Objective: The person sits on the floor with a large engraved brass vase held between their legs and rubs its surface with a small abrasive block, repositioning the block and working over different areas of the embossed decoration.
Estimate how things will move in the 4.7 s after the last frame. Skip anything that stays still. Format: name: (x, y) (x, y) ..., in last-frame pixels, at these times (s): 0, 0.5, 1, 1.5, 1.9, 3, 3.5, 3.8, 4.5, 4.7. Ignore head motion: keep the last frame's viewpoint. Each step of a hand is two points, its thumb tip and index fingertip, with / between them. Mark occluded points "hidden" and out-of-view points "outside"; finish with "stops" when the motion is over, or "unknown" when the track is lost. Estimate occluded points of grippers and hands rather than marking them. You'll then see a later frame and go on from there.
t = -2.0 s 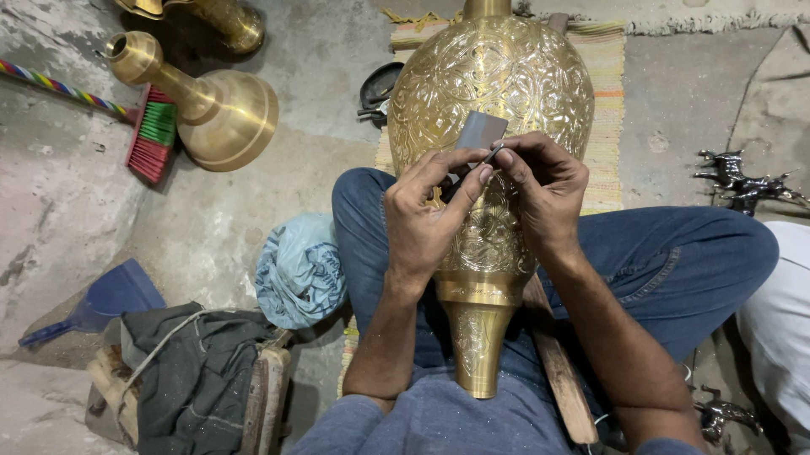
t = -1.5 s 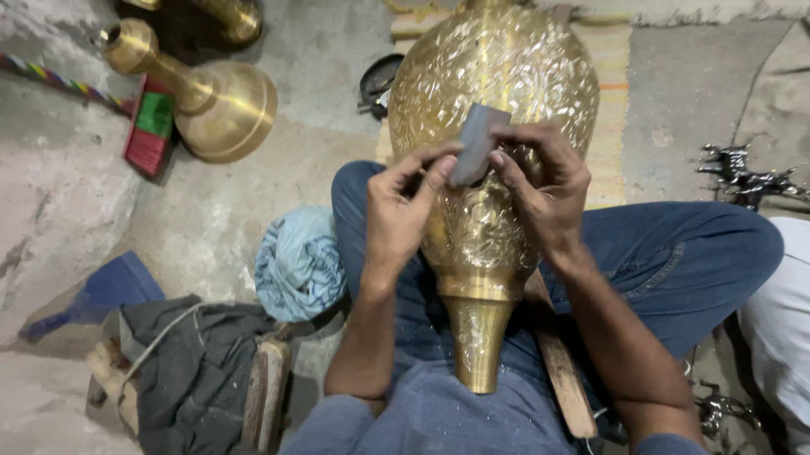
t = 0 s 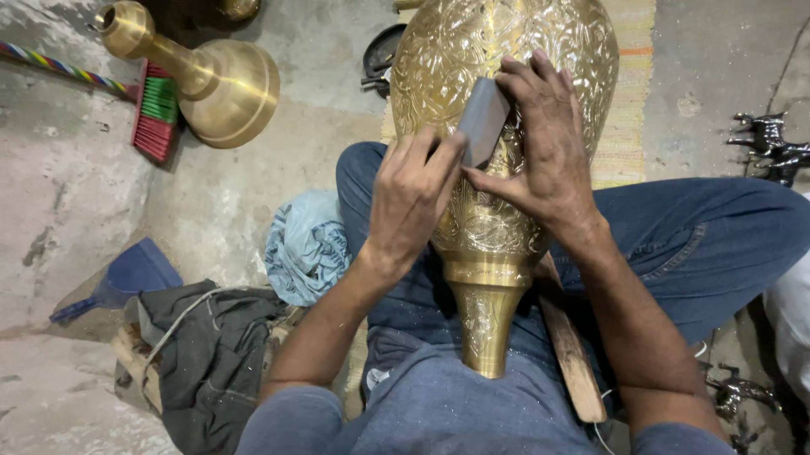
left hand: (457, 159)/(459, 134) (461, 152)/(463, 127) (469, 143)/(468, 118) (464, 134)/(464, 107) (459, 143)/(457, 118) (466, 110)/(466, 79) (466, 114)/(463, 88) (472, 101)/(466, 78) (454, 138)/(454, 115) (460, 118)/(456, 93)

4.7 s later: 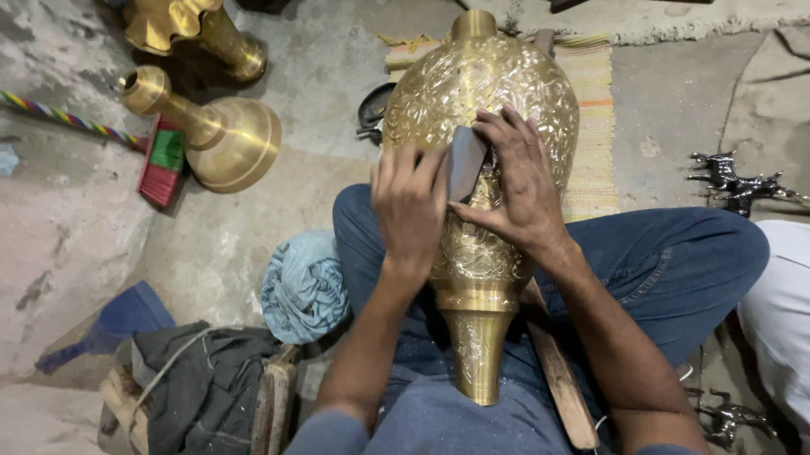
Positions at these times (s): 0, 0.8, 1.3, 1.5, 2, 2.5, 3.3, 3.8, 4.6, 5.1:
left hand: (445, 160)/(441, 139) (448, 160)/(441, 145) (453, 149)/(446, 130) (446, 169)/(442, 148) (455, 166)/(451, 144) (455, 160)/(455, 138) (455, 162)/(453, 143) (458, 149)/(452, 127) (445, 187)/(441, 167) (446, 176)/(443, 155)

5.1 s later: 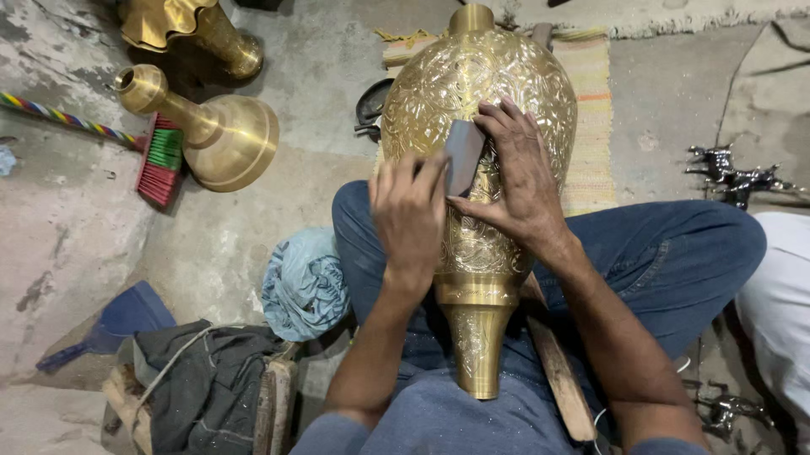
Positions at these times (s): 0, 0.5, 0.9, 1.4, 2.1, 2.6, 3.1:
left hand: (445, 171)/(441, 151) (447, 162)/(445, 141) (440, 180)/(436, 162) (447, 170)/(444, 147) (452, 145)/(446, 127) (454, 158)/(450, 139) (448, 181)/(442, 159)

